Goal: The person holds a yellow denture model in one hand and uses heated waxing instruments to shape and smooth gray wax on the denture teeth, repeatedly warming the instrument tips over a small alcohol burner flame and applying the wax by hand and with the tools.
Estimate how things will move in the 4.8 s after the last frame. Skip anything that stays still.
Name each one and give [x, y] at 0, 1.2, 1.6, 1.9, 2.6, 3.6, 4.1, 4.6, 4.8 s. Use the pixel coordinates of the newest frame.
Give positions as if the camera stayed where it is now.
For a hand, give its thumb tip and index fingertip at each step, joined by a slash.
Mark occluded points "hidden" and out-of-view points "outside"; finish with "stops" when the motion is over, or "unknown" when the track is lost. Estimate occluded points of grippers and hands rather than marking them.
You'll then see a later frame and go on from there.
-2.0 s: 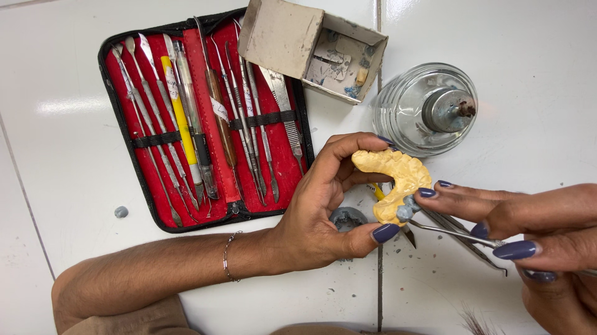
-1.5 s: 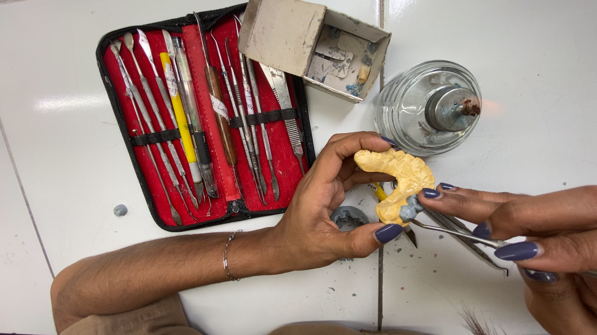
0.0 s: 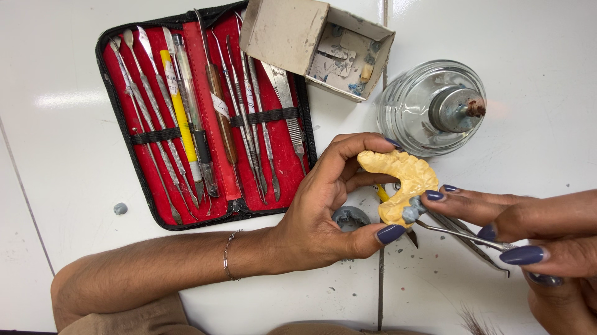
yellow denture model with gray wax teeth: [413, 180] [395, 167] [394, 168] [396, 172] [396, 172] [393, 169] [395, 169] [389, 161] [388, 161]
double-ended steel waxing instrument: [515, 250] [540, 164] [538, 159] [536, 161] [537, 161] [486, 187] [488, 173] [550, 176] [581, 140]
left hand: [388, 233]/[379, 152] [384, 223]/[361, 139] [376, 220]/[366, 138] [366, 215]/[369, 141] [362, 210]/[374, 134] [359, 209]/[365, 132] [362, 214]/[368, 135] [359, 200]/[354, 120] [363, 202]/[352, 124]
right hand: [522, 249]/[499, 266] [522, 165]/[532, 151] [518, 170]/[531, 153] [514, 167]/[527, 153] [516, 159]/[529, 151] [416, 207]/[406, 196] [421, 201]/[411, 202] [535, 176]/[520, 160] [565, 142]/[560, 120]

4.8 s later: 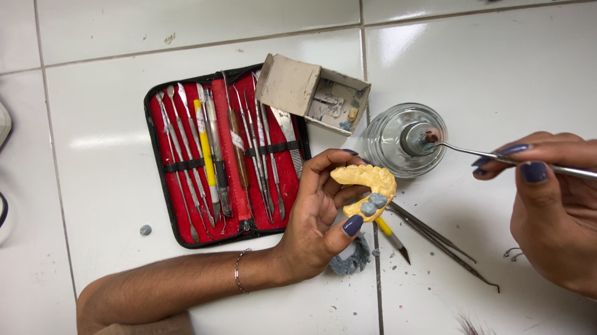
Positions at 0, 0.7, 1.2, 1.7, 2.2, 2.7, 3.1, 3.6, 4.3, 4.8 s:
yellow denture model with gray wax teeth: [378, 185] [389, 191] [397, 200] [402, 205] [404, 208] [405, 207] [405, 207] [405, 206] [400, 209] [395, 206]
double-ended steel waxing instrument: [536, 166] [543, 159] [499, 246] [494, 245] [495, 252] [493, 251] [496, 253] [499, 257] [530, 183] [518, 186]
left hand: [357, 220]/[347, 155] [365, 229]/[353, 161] [373, 245]/[367, 183] [374, 252]/[369, 187] [373, 259]/[368, 191] unknown
right hand: [524, 167]/[518, 150] [528, 163]/[521, 145] [503, 240]/[487, 229] [506, 251]/[484, 234] [501, 258]/[482, 240] [500, 259]/[478, 241] [504, 262]/[487, 245] [509, 266]/[490, 250] [566, 239]/[546, 217] [503, 190]/[515, 180]

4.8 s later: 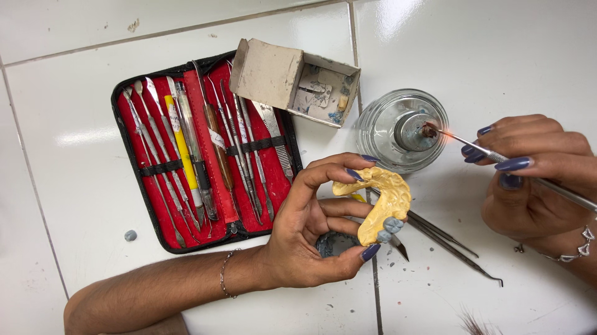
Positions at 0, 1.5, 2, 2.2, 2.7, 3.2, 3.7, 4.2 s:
yellow denture model with gray wax teeth: [392, 196] [392, 183] [361, 183] [341, 163] [357, 163] [357, 173] [375, 193] [375, 204]
double-ended steel waxing instrument: [527, 173] [537, 201] [474, 267] [415, 236] [416, 242] [418, 250] stops
yellow-handled wax carving knife: [360, 200] [360, 200] [360, 200] [360, 200] [378, 210] [563, 234] [525, 244] [514, 270]
left hand: [364, 251]/[348, 180] [365, 234]/[355, 146] [351, 234]/[317, 158] [343, 215]/[300, 150] [354, 214]/[315, 143] [355, 224]/[315, 146] [374, 247]/[354, 166] [372, 256]/[354, 183]
right hand: [510, 175]/[523, 163] [485, 193]/[517, 189] [441, 246]/[420, 235] [428, 228]/[404, 217] [395, 229]/[414, 214] [496, 234]/[493, 204] [462, 244]/[470, 221] [442, 258]/[455, 245]

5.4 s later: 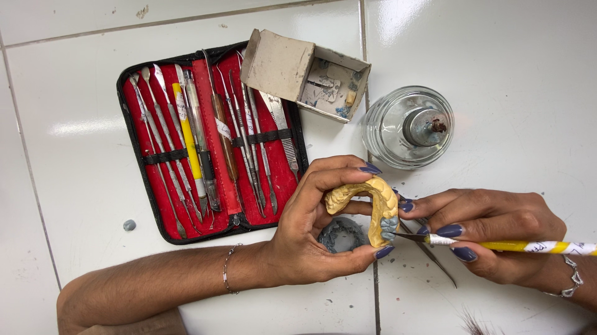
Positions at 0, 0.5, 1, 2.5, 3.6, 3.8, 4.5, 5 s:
yellow denture model with gray wax teeth: [381, 200] [380, 199] [382, 199] [342, 160] [353, 163] [362, 165] [366, 170] [364, 172]
double-ended steel waxing instrument: [422, 247] [422, 247] [422, 247] [408, 232] [538, 159] [564, 156] [567, 135] [576, 100]
yellow-handled wax carving knife: [511, 247] [510, 243] [511, 241] [384, 233] stops
left hand: [376, 253]/[362, 180] [376, 252]/[362, 179] [377, 251]/[362, 178] [344, 206]/[317, 151] [352, 213]/[325, 143] [360, 215]/[328, 139] [363, 221]/[342, 143] [359, 224]/[339, 145]
right hand: [449, 243]/[448, 247] [457, 244]/[455, 229] [455, 241]/[447, 228] [433, 246]/[442, 233] [545, 177]/[536, 146] [591, 156]/[557, 155] [563, 135]/[546, 127] [570, 123]/[576, 84]

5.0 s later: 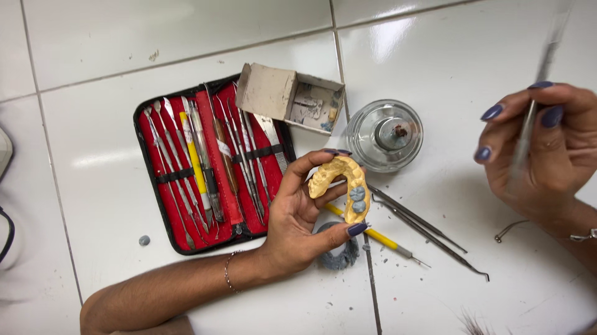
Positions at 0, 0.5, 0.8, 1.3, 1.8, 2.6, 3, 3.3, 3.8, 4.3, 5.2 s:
yellow denture model with gray wax teeth: [353, 180] [355, 183] [353, 182] [350, 184] [352, 185] [350, 183] [340, 161] [343, 158] [347, 157] [346, 158] [365, 183]
double-ended steel waxing instrument: [534, 102] [513, 114] [499, 111] [492, 114] [493, 111] [492, 111] [471, 182] [455, 186] [451, 189] [455, 186] [507, 155]
left hand: [352, 228]/[329, 157] [354, 232]/[336, 157] [355, 233]/[334, 159] [352, 231]/[326, 161] [350, 237]/[330, 160] [348, 234]/[330, 158] [339, 206]/[320, 140] [342, 202]/[322, 141] [347, 202]/[326, 140] [346, 204]/[326, 140] [360, 240]/[341, 163]
right hand: [537, 123]/[538, 88] [531, 123]/[507, 131] [506, 118]/[487, 124] [495, 120]/[476, 130] [507, 113]/[486, 128] [510, 111]/[495, 132] [458, 193]/[439, 200] [422, 202]/[411, 205] [415, 204]/[406, 207] [426, 200]/[415, 208] [508, 169]/[502, 153]

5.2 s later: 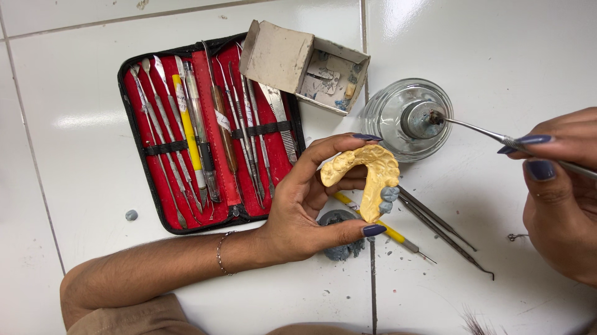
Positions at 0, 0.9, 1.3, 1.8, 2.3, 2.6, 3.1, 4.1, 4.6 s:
yellow denture model with gray wax teeth: [379, 171] [399, 194] [400, 195] [406, 201] [406, 198] stops
double-ended steel waxing instrument: [534, 152] [517, 255] [517, 258] [521, 264] [520, 260] [518, 262] [515, 263] [516, 250] [515, 251]
left hand: [367, 231]/[354, 147] [370, 252]/[376, 166] [368, 252]/[379, 165] [370, 258]/[386, 169] [370, 252]/[387, 167] [370, 252]/[389, 168] [370, 251]/[390, 167] [365, 238]/[396, 160] [364, 240]/[394, 161]
right hand: [532, 166]/[528, 149] [510, 260]/[514, 237] [509, 263]/[508, 233] [556, 259]/[513, 276] [550, 281]/[504, 244] [544, 276]/[502, 245] [533, 268]/[506, 244] [521, 242]/[508, 223] [537, 249]/[513, 227]

